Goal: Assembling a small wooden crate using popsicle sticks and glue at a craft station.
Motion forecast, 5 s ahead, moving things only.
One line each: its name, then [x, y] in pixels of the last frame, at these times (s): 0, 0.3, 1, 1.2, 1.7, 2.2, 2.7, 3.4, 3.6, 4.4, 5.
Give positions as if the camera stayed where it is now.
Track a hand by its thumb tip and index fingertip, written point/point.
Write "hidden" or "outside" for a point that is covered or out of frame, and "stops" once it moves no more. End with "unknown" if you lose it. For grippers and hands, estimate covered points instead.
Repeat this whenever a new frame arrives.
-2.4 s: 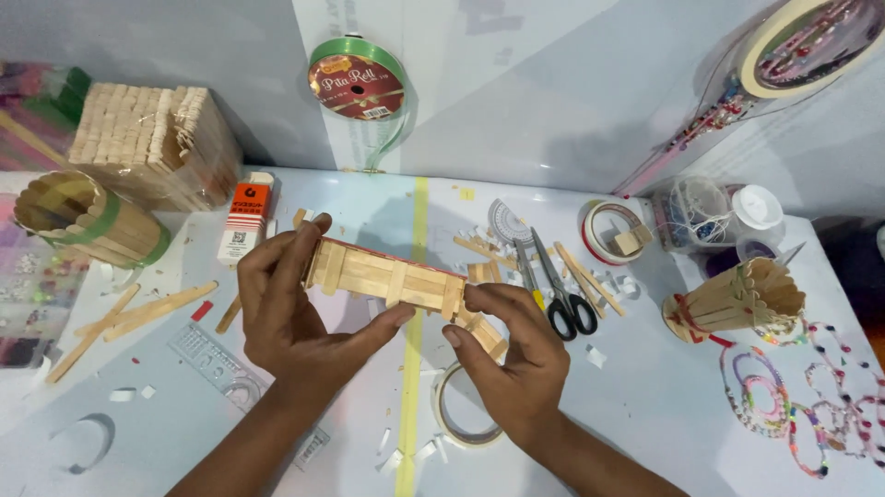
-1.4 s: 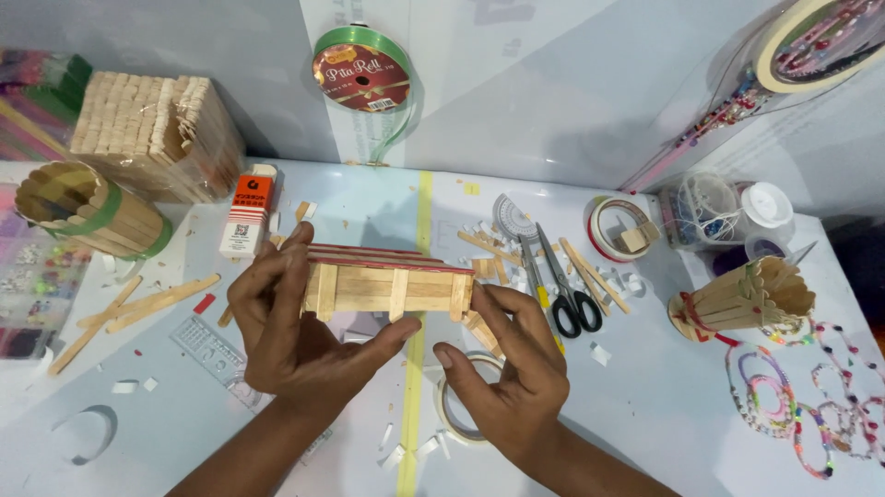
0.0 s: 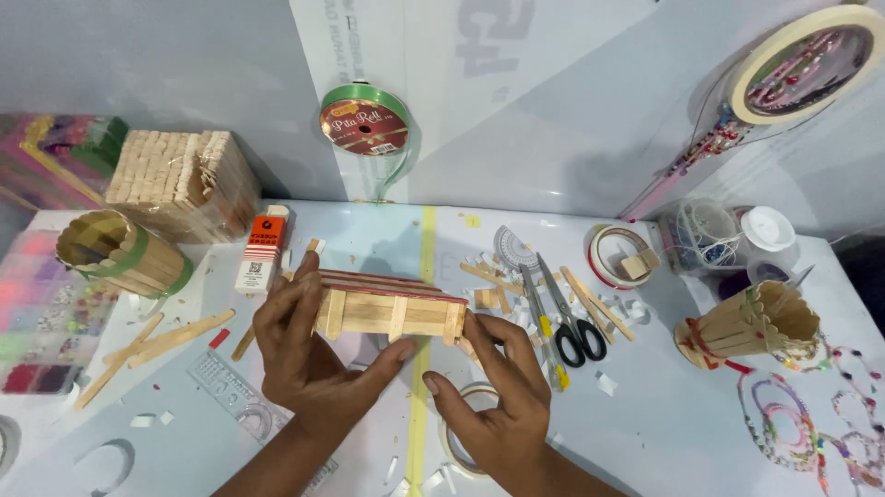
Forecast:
popsicle-stick crate with red base: [390, 308] [390, 308] [390, 309] [391, 309] [391, 308] [385, 308] [380, 309] [384, 309] [384, 307] [372, 311] [394, 336]
left hand: [411, 337]/[312, 286] [411, 337]/[313, 290] [411, 337]/[314, 289] [411, 335]/[316, 291] [410, 336]/[315, 290] [404, 339]/[303, 276] [400, 341]/[285, 279] [407, 338]/[301, 280] [406, 336]/[302, 271] [376, 318]/[322, 248] [417, 372]/[334, 285]
right hand: [434, 372]/[474, 320] [434, 372]/[474, 321] [432, 372]/[475, 320] [433, 372]/[474, 320] [433, 372]/[476, 319] [433, 377]/[470, 323] [430, 381]/[467, 332] [429, 382]/[468, 331] [429, 384]/[470, 328] [424, 401]/[453, 348] [438, 383]/[465, 326]

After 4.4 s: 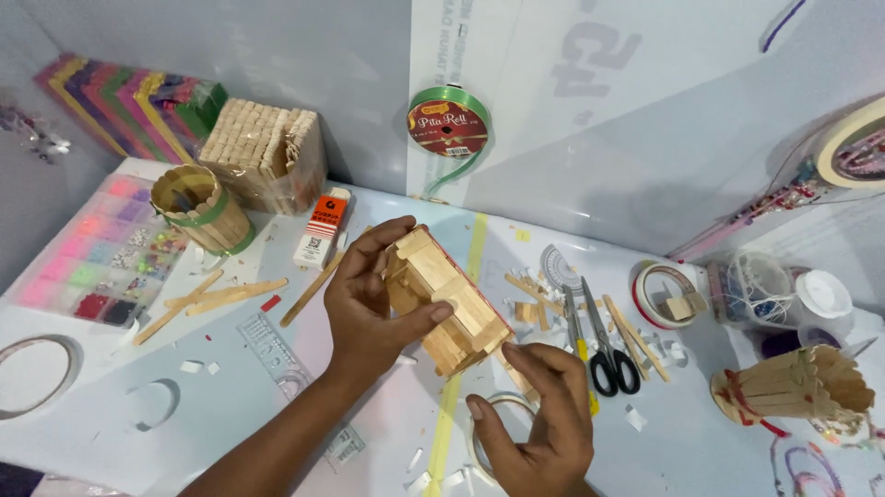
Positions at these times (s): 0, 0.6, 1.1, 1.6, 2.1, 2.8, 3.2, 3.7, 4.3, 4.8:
popsicle-stick crate with red base: [442, 301] [457, 328] [462, 324] [465, 327] [470, 332] [469, 326] [468, 331] [466, 330] [465, 328] [479, 318]
left hand: [447, 308]/[406, 233] [481, 366]/[423, 269] [393, 263]/[411, 248] [475, 366]/[441, 264] [489, 389]/[447, 271] [483, 382]/[452, 264] [478, 373]/[450, 271] [476, 373]/[443, 266] [472, 378]/[449, 257] [492, 410]/[452, 232]
right hand: [477, 396]/[514, 350] [484, 383]/[519, 333] [480, 381]/[525, 345] [465, 392]/[518, 363] [462, 393]/[513, 363] [462, 393]/[515, 358] [459, 394]/[511, 362] [460, 394]/[509, 363] [457, 394]/[512, 359] [466, 390]/[519, 347]

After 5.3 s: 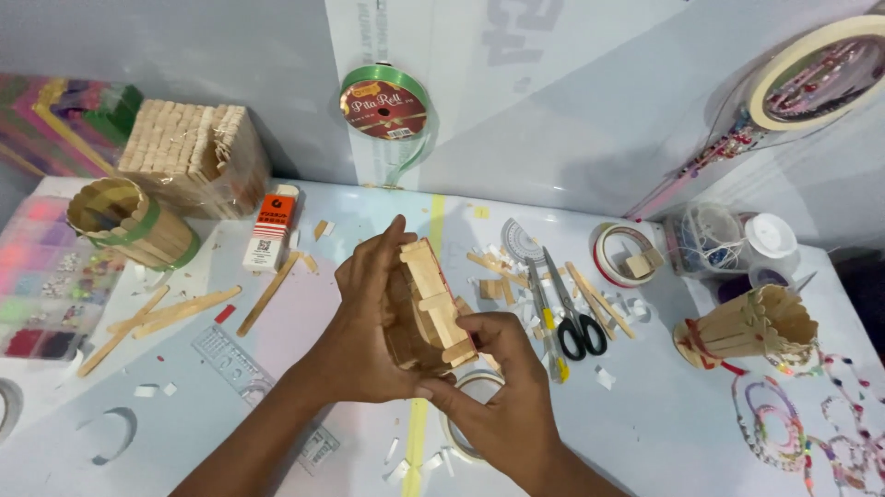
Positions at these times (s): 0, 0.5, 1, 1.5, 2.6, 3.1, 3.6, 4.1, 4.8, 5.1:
popsicle-stick crate with red base: [427, 306] [418, 298] [435, 314] [451, 327] stops
left hand: [448, 373]/[397, 222] [440, 372]/[391, 209] [454, 390]/[414, 226] [461, 408]/[436, 249] [461, 411]/[442, 249] stops
right hand: [421, 382]/[461, 328] [531, 338]/[556, 296] [505, 323]/[520, 318] [508, 287]/[504, 262] [509, 282]/[502, 262] stops

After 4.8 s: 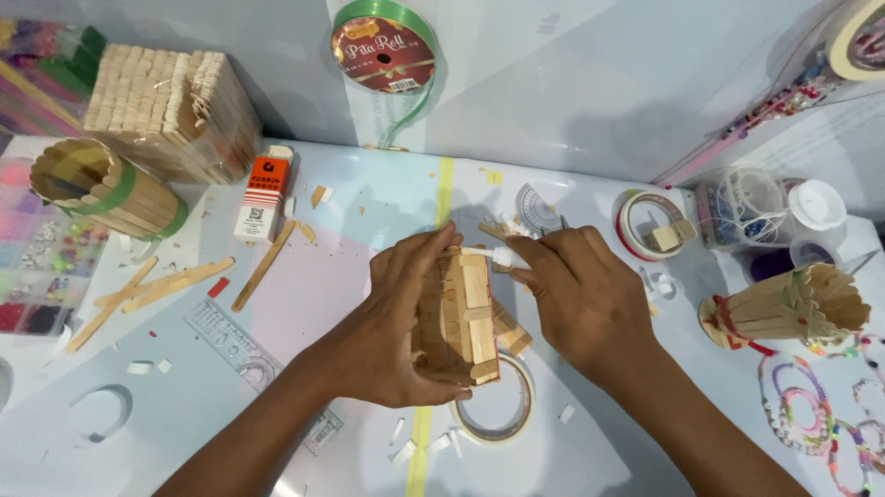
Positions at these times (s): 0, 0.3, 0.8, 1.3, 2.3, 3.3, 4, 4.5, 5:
small white glue bottle: [509, 257] [510, 257] [511, 257] [515, 259] [520, 259] [525, 259] [521, 261] [520, 259] [545, 261]
left hand: [468, 398]/[448, 225] [469, 400]/[451, 227] [469, 399]/[447, 225] [466, 400]/[447, 224] [468, 397]/[439, 216] [468, 397]/[437, 215] [465, 397]/[435, 217] [467, 395]/[436, 217] [460, 395]/[430, 239]
right hand: [522, 255]/[514, 238] [526, 255]/[514, 237] [527, 258]/[519, 239] [528, 262]/[523, 241] [535, 258]/[526, 239] [542, 267]/[530, 243] [533, 269]/[527, 244] [533, 267]/[526, 242] [543, 276]/[544, 248]

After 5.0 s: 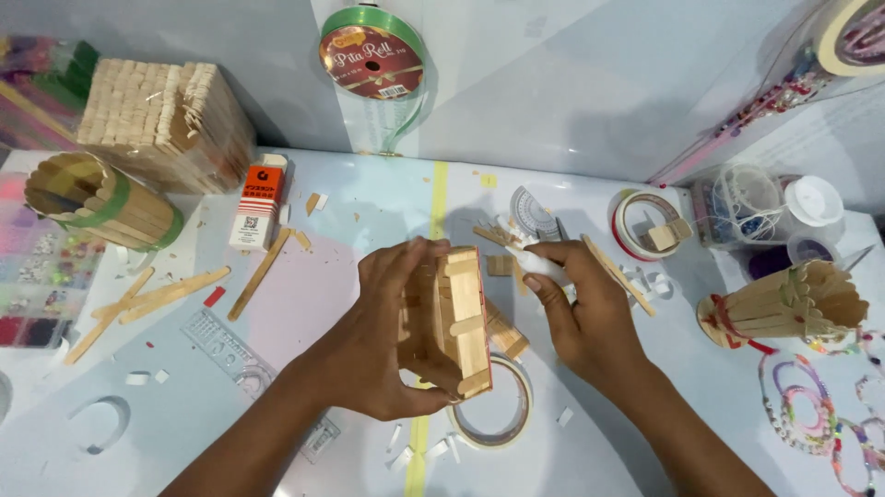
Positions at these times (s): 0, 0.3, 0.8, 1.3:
small white glue bottle: [536, 264] [532, 276] [531, 282] [546, 290]
left hand: [454, 400]/[418, 245] [468, 398]/[462, 292] [472, 394]/[455, 313] [476, 394]/[474, 316]
right hand: [535, 279]/[536, 251] [530, 288]/[528, 263] [524, 296]/[524, 273] [520, 295]/[503, 292]

